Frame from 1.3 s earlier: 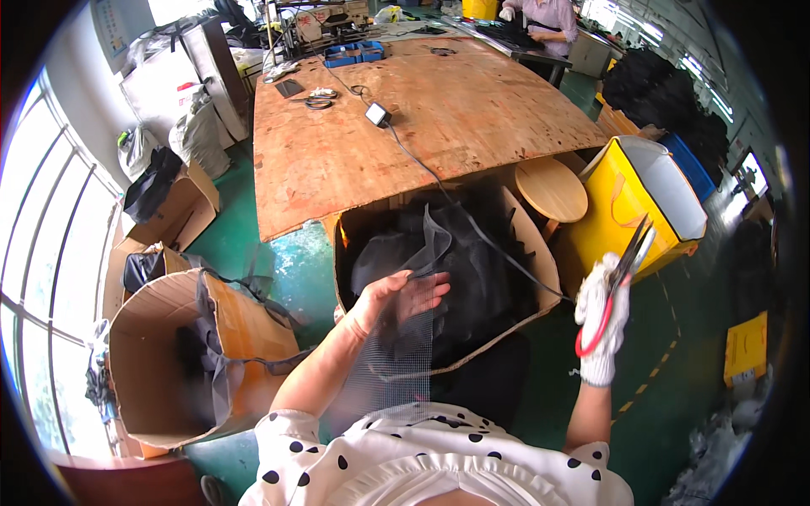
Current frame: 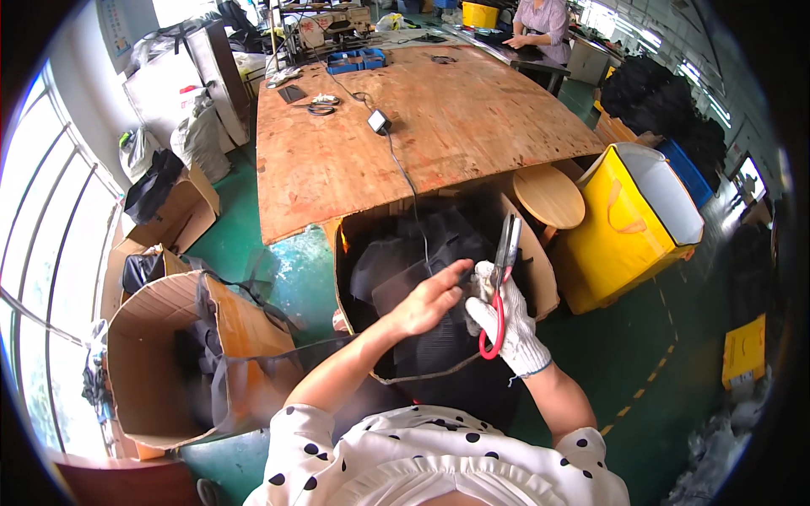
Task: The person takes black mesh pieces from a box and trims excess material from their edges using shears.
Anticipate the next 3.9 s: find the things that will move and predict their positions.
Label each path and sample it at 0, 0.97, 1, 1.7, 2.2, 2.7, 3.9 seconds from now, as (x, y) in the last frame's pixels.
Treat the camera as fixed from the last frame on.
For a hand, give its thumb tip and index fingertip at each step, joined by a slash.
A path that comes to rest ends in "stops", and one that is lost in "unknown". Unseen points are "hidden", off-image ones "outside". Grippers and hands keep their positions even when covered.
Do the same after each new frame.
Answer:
red-handled shears: (499, 286) (574, 248) (571, 248) (522, 340) (481, 327) (478, 319) (560, 254)
black mesh strip with bound edge: (424, 316) (433, 320) (432, 320) (406, 315) (401, 319) (405, 325) (449, 314)
left hand: (455, 292)/(462, 267) (408, 308)/(448, 311) (408, 306)/(446, 308) (405, 279)/(423, 278) (401, 282)/(424, 273) (411, 290)/(439, 281) (416, 311)/(412, 306)
right hand: (479, 292)/(481, 277) (551, 261)/(554, 233) (548, 259)/(552, 232) (515, 318)/(511, 327) (469, 334)/(464, 340) (470, 322)/(459, 332) (535, 266)/(542, 232)

